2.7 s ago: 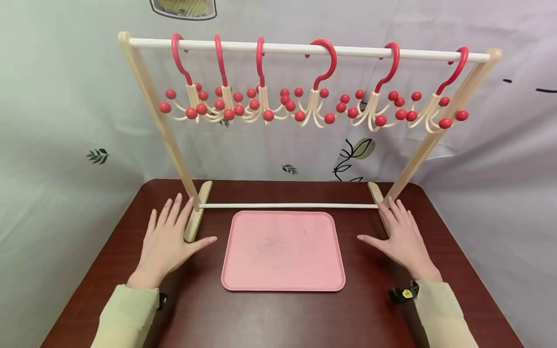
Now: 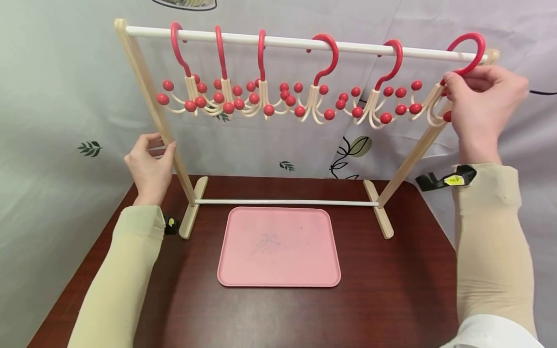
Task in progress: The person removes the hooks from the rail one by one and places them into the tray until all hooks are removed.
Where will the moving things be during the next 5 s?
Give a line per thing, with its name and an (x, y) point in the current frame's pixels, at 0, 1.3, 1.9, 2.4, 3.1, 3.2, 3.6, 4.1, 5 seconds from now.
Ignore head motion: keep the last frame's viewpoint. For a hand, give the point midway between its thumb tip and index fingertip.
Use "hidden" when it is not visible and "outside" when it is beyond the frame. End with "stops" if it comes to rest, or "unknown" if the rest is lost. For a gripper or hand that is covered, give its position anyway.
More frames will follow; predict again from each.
red and cream multi-prong hook: (436, 92) (423, 142) (377, 167) (323, 189) (279, 218) (275, 218) (261, 220) (250, 219) (248, 218)
right hand: (455, 68) (439, 123) (388, 153) (324, 178) (276, 212) (272, 214) (258, 214) (245, 212) (245, 209)

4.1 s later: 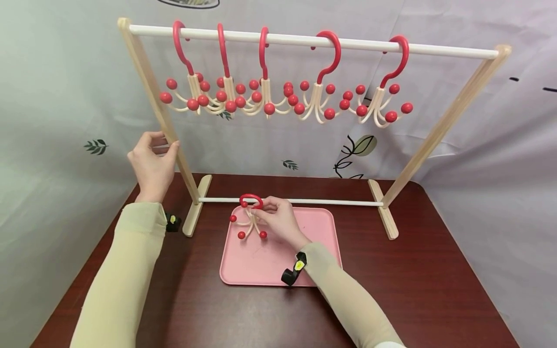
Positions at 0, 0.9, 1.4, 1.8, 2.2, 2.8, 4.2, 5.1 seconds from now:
red and cream multi-prong hook: (379, 96) (379, 96) (379, 96) (379, 96) (379, 96) (379, 96) (379, 95) (397, 85)
right hand: (248, 211) (248, 208) (282, 198) (322, 186) (364, 171) (411, 129) (395, 63) (420, 49)

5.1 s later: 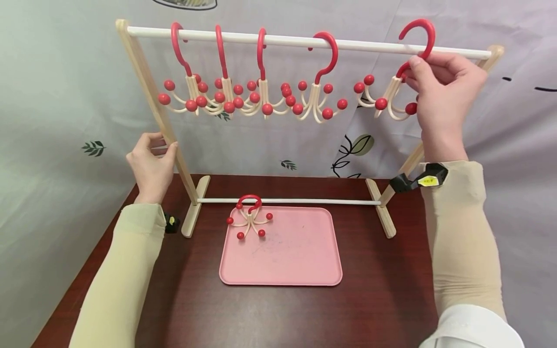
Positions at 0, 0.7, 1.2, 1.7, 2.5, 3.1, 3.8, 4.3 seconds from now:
red and cream multi-prong hook: (393, 85) (391, 108) (371, 145) (350, 174) (311, 200) (291, 211) (284, 215) (282, 216)
right hand: (416, 50) (413, 80) (386, 125) (359, 159) (312, 188) (290, 201) (284, 205) (283, 207)

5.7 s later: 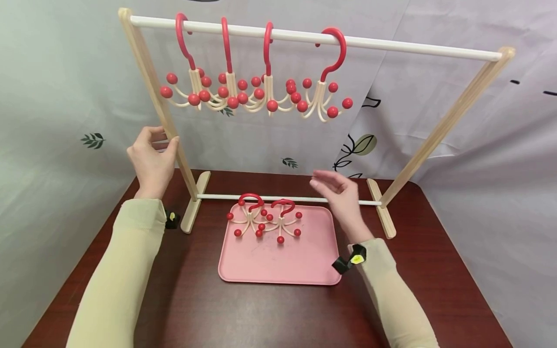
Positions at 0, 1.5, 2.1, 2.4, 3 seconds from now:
red and cream multi-prong hook: (320, 89) (320, 89) (320, 89) (323, 88) (340, 76)
right hand: (310, 177) (348, 69) (335, 52) (337, 52) (360, 38)

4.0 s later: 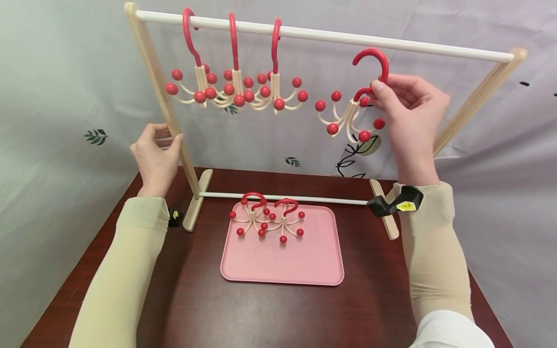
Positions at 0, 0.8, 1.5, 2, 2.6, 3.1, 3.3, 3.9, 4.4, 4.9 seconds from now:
red and cream multi-prong hook: (351, 108) (344, 148) (334, 185) (328, 206) (322, 218) (313, 218) stops
right hand: (377, 75) (359, 126) (344, 168) (336, 192) (328, 205) (322, 207) (323, 207) (331, 190) (326, 164) (308, 113)

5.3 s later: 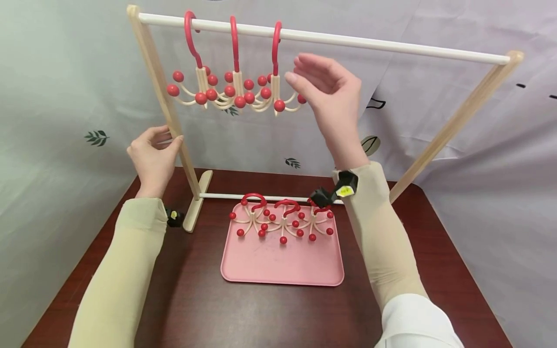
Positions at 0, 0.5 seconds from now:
right hand: (288, 65) (267, 50)

